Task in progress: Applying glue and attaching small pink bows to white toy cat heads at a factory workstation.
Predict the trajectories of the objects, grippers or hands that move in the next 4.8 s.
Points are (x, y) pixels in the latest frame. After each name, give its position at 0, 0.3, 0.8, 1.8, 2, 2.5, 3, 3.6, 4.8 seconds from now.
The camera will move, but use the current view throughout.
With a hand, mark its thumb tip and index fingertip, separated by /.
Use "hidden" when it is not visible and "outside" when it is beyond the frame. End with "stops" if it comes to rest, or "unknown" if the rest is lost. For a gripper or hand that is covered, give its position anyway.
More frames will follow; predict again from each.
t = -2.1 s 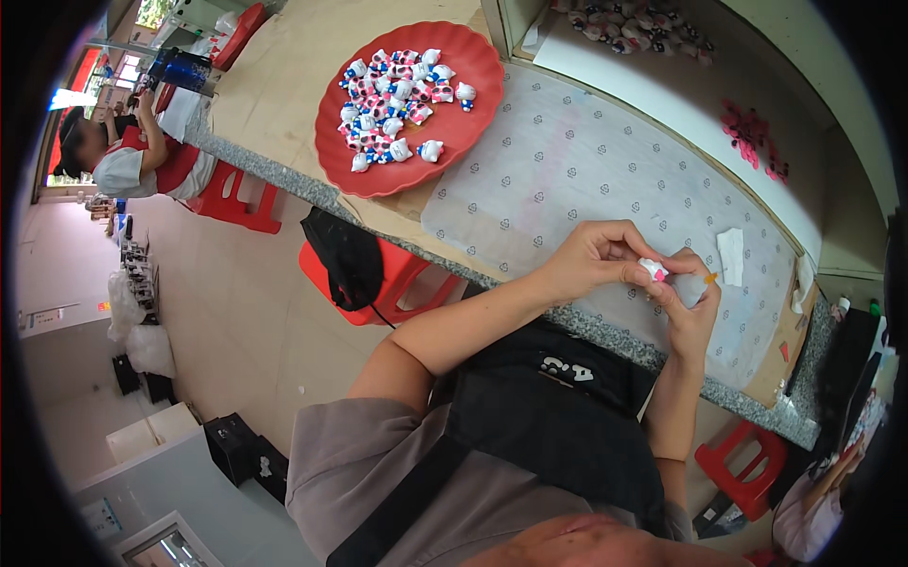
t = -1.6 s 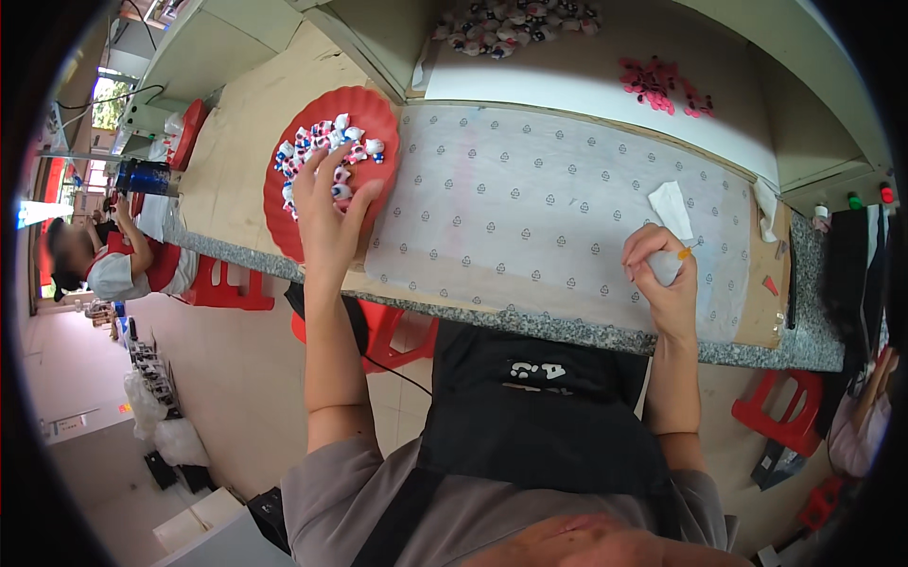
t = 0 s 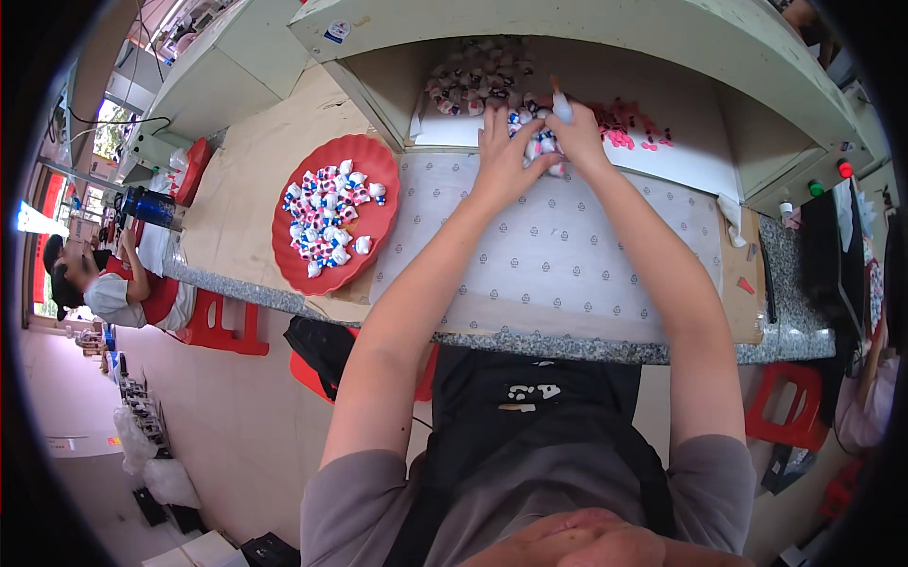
translucent glue bottle with orange nozzle: (562, 108) (637, 118) (707, 179) (658, 262) (638, 282) (625, 285) (627, 288) (625, 288) (657, 169)
bunch of white and blue toy cats: (536, 139) (552, 169) (532, 167) stops
left hand: (550, 152)/(532, 120) (560, 173)/(557, 140) (646, 162)/(637, 120) (561, 266)/(566, 241) (565, 272)/(564, 237) (567, 272)/(564, 239) (566, 274)/(564, 240) (568, 277)/(566, 242) (557, 266)/(555, 233)
right hand: (549, 117)/(551, 103) (622, 130)/(621, 112) (684, 175)/(680, 154) (644, 267)/(666, 249) (615, 291)/(648, 268) (598, 295)/(630, 273) (600, 296)/(632, 276) (597, 297)/(631, 276) (642, 186)/(649, 163)

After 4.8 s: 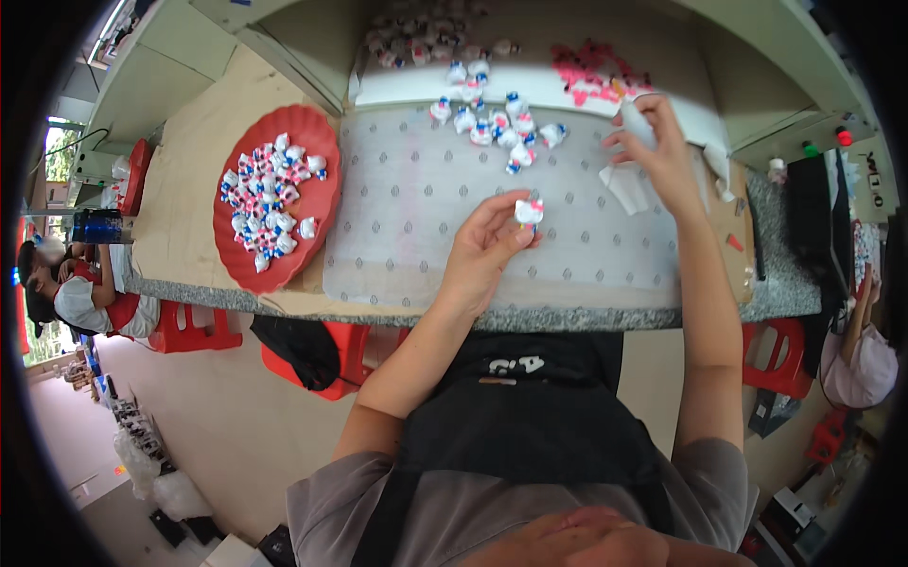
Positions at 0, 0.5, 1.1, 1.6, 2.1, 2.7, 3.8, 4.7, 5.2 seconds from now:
translucent glue bottle with orange nozzle: (637, 122) (599, 96) (596, 233) (588, 230) (582, 236) (587, 241) (620, 212) (648, 213) (597, 251)
white toy cat: (528, 213) (532, 220) (528, 221) (529, 226) (534, 235) (540, 234) hidden hidden hidden
white toy cat: (521, 156) (521, 156) (521, 156) (521, 156) (521, 156) (521, 156) (521, 156) (527, 212) (521, 209)
left hand: (529, 233)/(524, 195) (531, 240)/(528, 203) (532, 241)/(526, 204) (529, 241)/(529, 210) (529, 248)/(530, 223) (532, 248)/(536, 221) (439, 181)/(430, 144) (532, 233)/(527, 195) (526, 230)/(515, 191)
right hand: (621, 140)/(628, 115) (588, 106)/(595, 92) (551, 238)/(557, 231) (546, 236)/(555, 233) (539, 252)/(540, 221) (543, 249)/(546, 226) (598, 227)/(614, 179) (637, 225)/(658, 203) (567, 262)/(605, 234)

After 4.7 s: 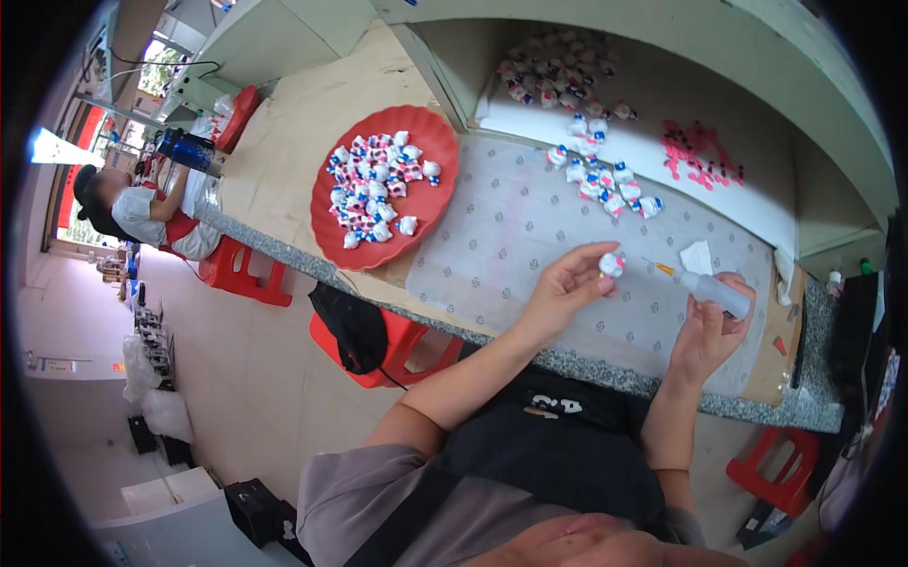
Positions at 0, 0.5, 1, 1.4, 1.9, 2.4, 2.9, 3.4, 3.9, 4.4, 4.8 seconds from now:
translucent glue bottle with orange nozzle: (715, 293) (663, 318) (660, 320) (664, 321) (661, 325) (662, 323) (662, 328) (719, 235) (689, 186) (683, 299) (661, 299)
white toy cat: (610, 265) (605, 261) (606, 264) (607, 263) (609, 264) (607, 269) (607, 272) (594, 256) (610, 266) (610, 268) (615, 277)
small pink bow: hidden hidden hidden hidden hidden hidden hidden hidden hidden (631, 287) (611, 285)
left hand: (609, 285)/(613, 249) (605, 281)/(603, 242) (605, 283)/(604, 244) (603, 284)/(603, 245) (607, 284)/(606, 245) (609, 291)/(610, 250) (609, 293)/(612, 254) (594, 277)/(594, 238) (618, 282)/(621, 246) (610, 287)/(615, 250) (611, 294)/(617, 262)
right hand: (703, 302)/(726, 286) (634, 321)/(674, 305) (627, 324)/(667, 306) (630, 322)/(671, 309) (627, 326)/(668, 311) (627, 325)/(668, 309) (627, 328)/(667, 312) (701, 242)/(713, 215) (693, 194)/(686, 175) (645, 289)/(650, 286) (623, 291)/(630, 288)

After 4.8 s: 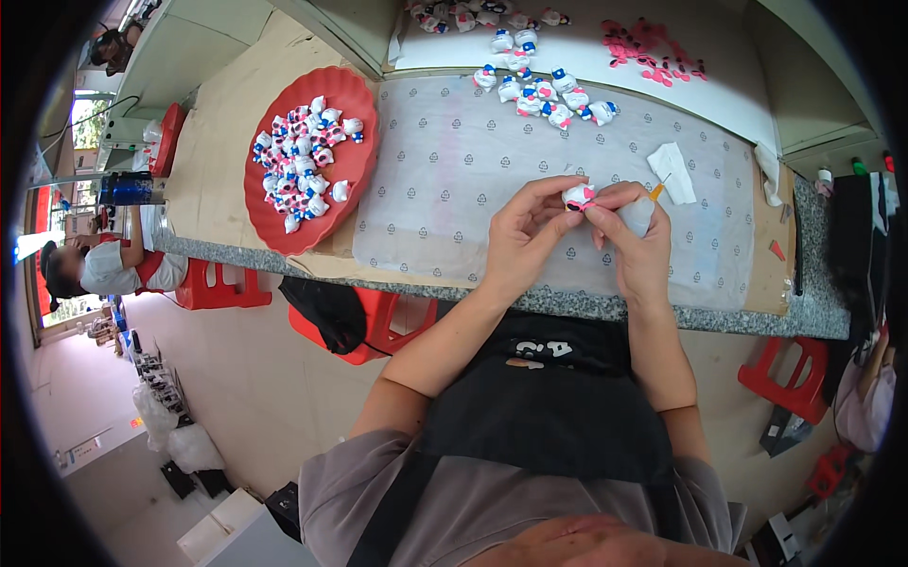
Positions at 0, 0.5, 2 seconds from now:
translucent glue bottle with orange nozzle: (637, 215) (626, 227) (616, 198)
white toy cat: (577, 197) (579, 212) (555, 208)
left hand: (578, 218)/(578, 181) (572, 225)/(575, 195) (529, 243)/(530, 217)
right hand: (591, 212)/(599, 207) (579, 229)/(589, 195) (580, 203)/(587, 171)

